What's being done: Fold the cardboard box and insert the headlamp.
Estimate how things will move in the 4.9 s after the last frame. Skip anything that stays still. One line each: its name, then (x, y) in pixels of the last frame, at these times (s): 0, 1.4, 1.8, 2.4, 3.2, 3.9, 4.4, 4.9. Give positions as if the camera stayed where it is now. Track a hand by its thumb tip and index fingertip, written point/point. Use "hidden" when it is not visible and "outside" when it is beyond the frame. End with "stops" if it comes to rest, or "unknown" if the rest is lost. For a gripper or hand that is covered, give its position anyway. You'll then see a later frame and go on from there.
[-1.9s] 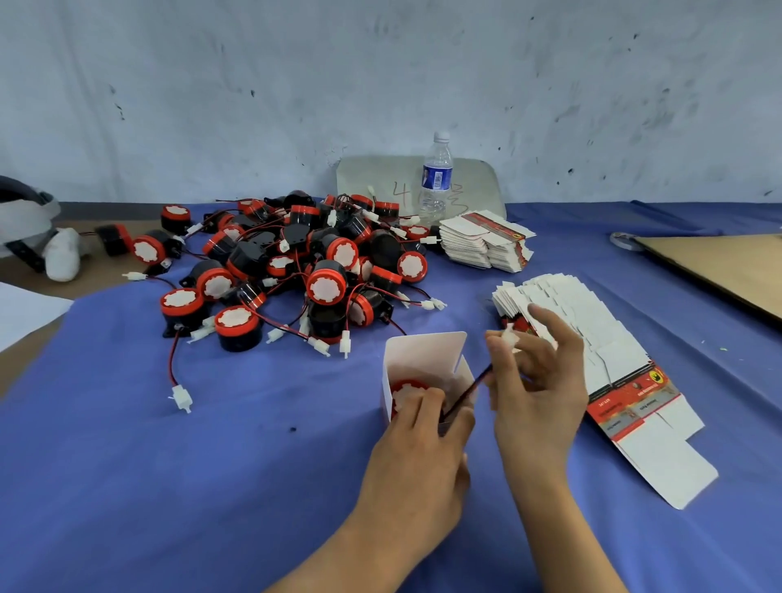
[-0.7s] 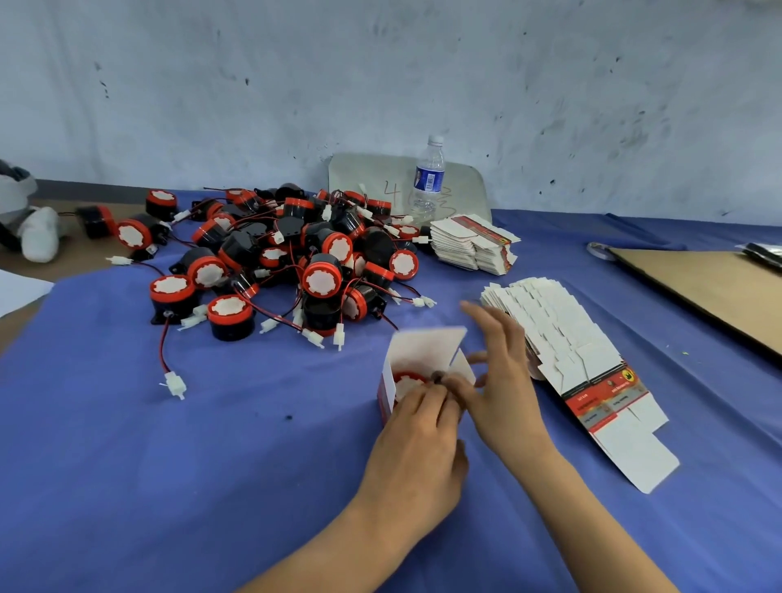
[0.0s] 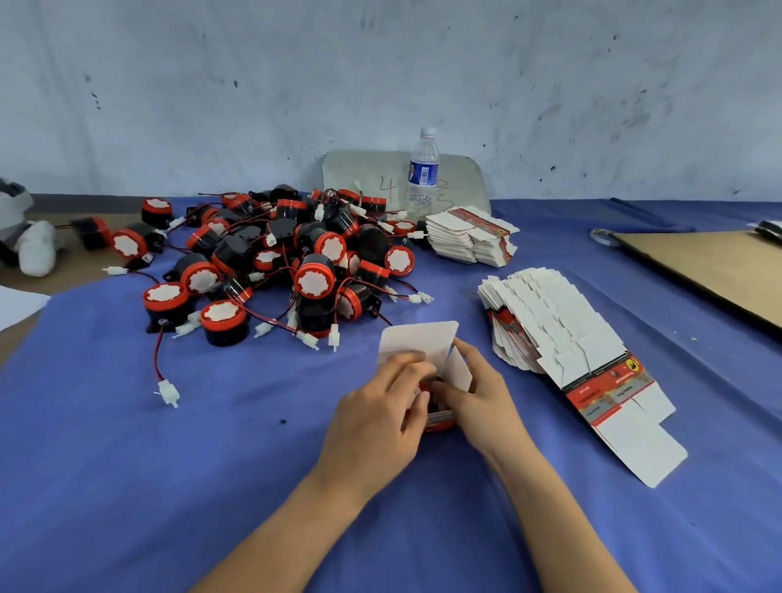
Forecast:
red and white cardboard box: (430, 389) (417, 377) (421, 381) (430, 404) (421, 407) stops
left hand: (424, 395)/(432, 369) (438, 421)/(451, 404) (441, 422)/(454, 392) (445, 417)/(444, 395) (407, 399)/(420, 380) (403, 410)/(416, 380) stops
right hand: (432, 385)/(429, 343) (436, 372)/(435, 360) (437, 372)/(425, 364) (435, 362)/(428, 366) (425, 407)/(422, 395) (458, 419)/(430, 395) (452, 424)/(434, 401) (450, 434)/(430, 406)

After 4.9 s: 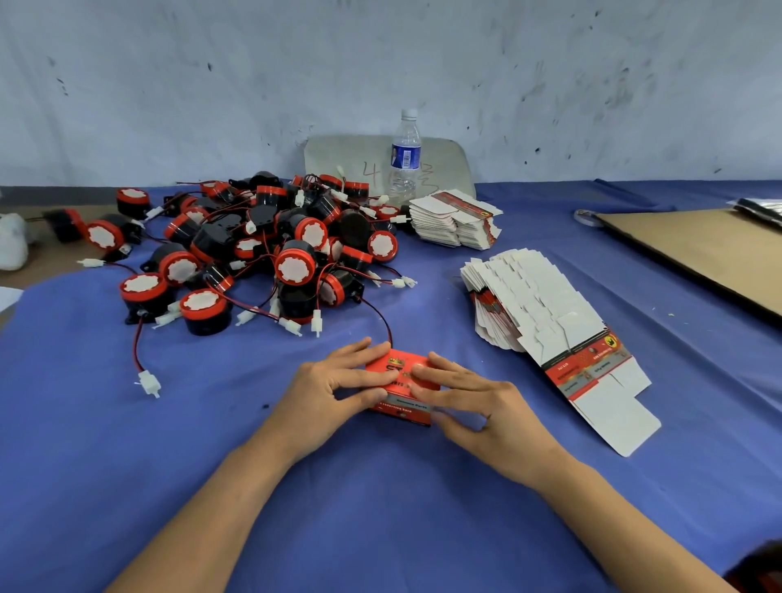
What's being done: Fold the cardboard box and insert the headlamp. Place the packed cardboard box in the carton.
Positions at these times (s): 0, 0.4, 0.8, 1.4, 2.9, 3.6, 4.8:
red and white cardboard box: (402, 388) (403, 386) (405, 394) outside hidden hidden hidden
red and white cardboard box: (589, 366) (589, 366) (589, 366) (604, 368) (425, 327) (371, 322) (400, 346)
left hand: (382, 393)/(397, 363) (391, 399)/(402, 356) (396, 399)/(397, 342) (544, 397)/(613, 362) (417, 331)/(371, 282) (364, 338)/(376, 287) (401, 367)/(347, 277)
right hand: (431, 413)/(410, 386) (403, 407)/(401, 353) (387, 397)/(394, 369) outside (462, 334)/(473, 296) (339, 373)/(393, 273) (420, 309)/(420, 272)

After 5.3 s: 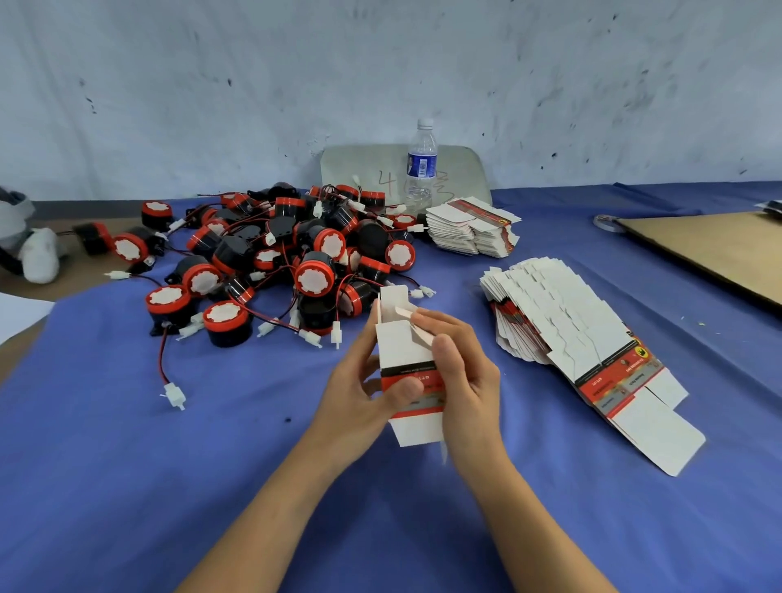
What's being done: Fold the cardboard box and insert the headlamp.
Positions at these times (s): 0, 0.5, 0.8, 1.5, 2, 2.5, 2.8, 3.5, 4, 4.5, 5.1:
red and white cardboard box: (413, 373) (418, 381) (426, 388) (419, 394) (414, 390) (414, 385) (416, 378) (413, 381) (412, 381) (443, 339) (436, 338)
red and black headlamp: (373, 268) (373, 268) (373, 268) (373, 268) (373, 268) (373, 268) (373, 268) (373, 268) (373, 268) (373, 268) (391, 312)
left hand: (431, 380)/(396, 321) (431, 391)/(391, 320) (447, 400)/(398, 301) (435, 389)/(395, 306) (441, 400)/(395, 301) (447, 407)/(391, 297) (442, 387)/(418, 310) (436, 386)/(428, 357) (437, 394)/(409, 350) (349, 367)/(349, 332) (419, 297)/(437, 292)
right hand: (435, 330)/(409, 319) (427, 350)/(414, 352) (441, 367)/(419, 377) (427, 353)/(403, 365) (423, 351)/(405, 345) (431, 369)/(398, 341) (436, 350)/(426, 332) (447, 339)/(412, 326) (446, 345)/(414, 325) (468, 335)/(438, 339) (396, 368)/(430, 304)

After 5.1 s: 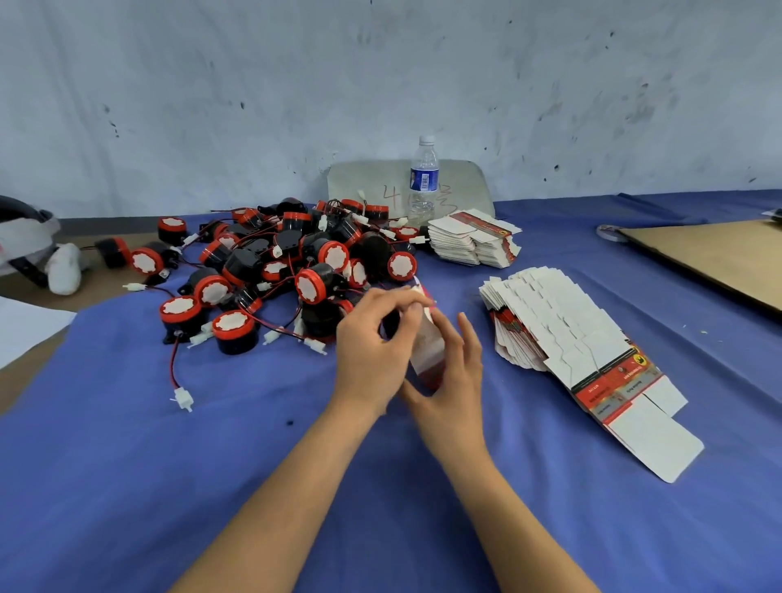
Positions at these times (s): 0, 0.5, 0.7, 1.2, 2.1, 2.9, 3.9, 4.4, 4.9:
red and white cardboard box: (426, 342) (416, 370) (416, 370) (416, 370) (360, 394) (359, 389) (353, 378) (357, 384) (366, 387)
red and black headlamp: (390, 320) (370, 318) (407, 323) (479, 341) (389, 342) (364, 384) (342, 376) (352, 372) (355, 397)
left hand: (414, 305)/(431, 300) (332, 199)/(344, 182) (360, 212)/(379, 200) (383, 265)/(381, 201) (334, 399)/(323, 382) (361, 412)/(364, 352) (367, 401)/(327, 365) (363, 398)/(345, 346) (369, 401)/(362, 371)
right hand: (394, 374)/(426, 312) (485, 328)/(488, 314) (431, 351)/(466, 310) (452, 338)/(495, 302) (386, 369)/(388, 354) (357, 413)/(356, 358) (392, 389)/(379, 379) (394, 383)/(384, 357) (380, 382)/(385, 410)

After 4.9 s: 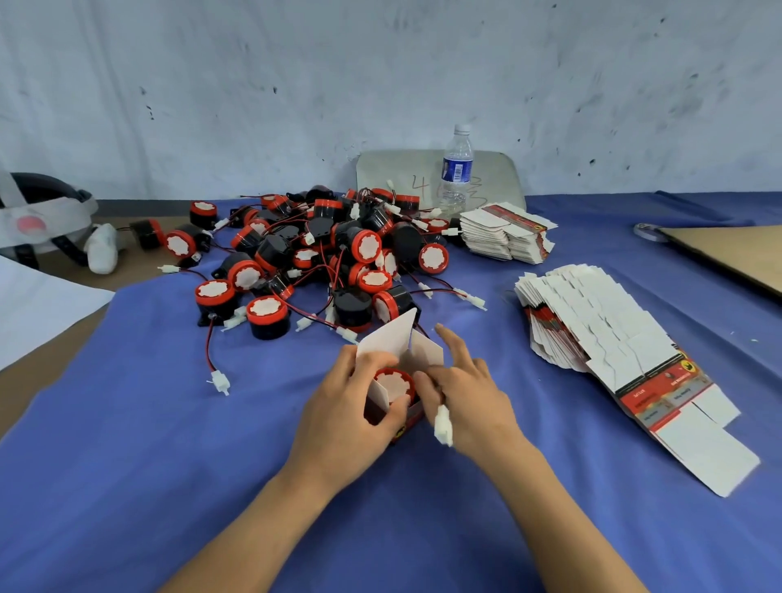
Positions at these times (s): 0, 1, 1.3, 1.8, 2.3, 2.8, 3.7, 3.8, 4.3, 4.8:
red and white cardboard box: (401, 379) (393, 365) (385, 361) (391, 365) (398, 366) (397, 370) (413, 383) (411, 388) stops
red and black headlamp: (392, 389) (384, 369) (382, 366) (391, 369) (392, 365) hidden hidden hidden hidden hidden
left hand: (407, 393)/(401, 363) (367, 411)/(396, 366) (369, 410)/(399, 366) (376, 402)/(399, 365) (381, 384)/(388, 320) (385, 383)/(400, 359) (402, 388)/(418, 379) (400, 387)/(413, 374) (382, 377)/(372, 370) (380, 380)/(388, 371)
right hand: (415, 375)/(420, 403) (421, 338)/(404, 334) (425, 353)/(411, 350) (407, 361)/(414, 367) (423, 378)/(425, 386) (418, 376)/(406, 359) (404, 343)/(386, 329) (404, 354)/(387, 336) (404, 383)/(391, 353) (406, 391)/(388, 357)

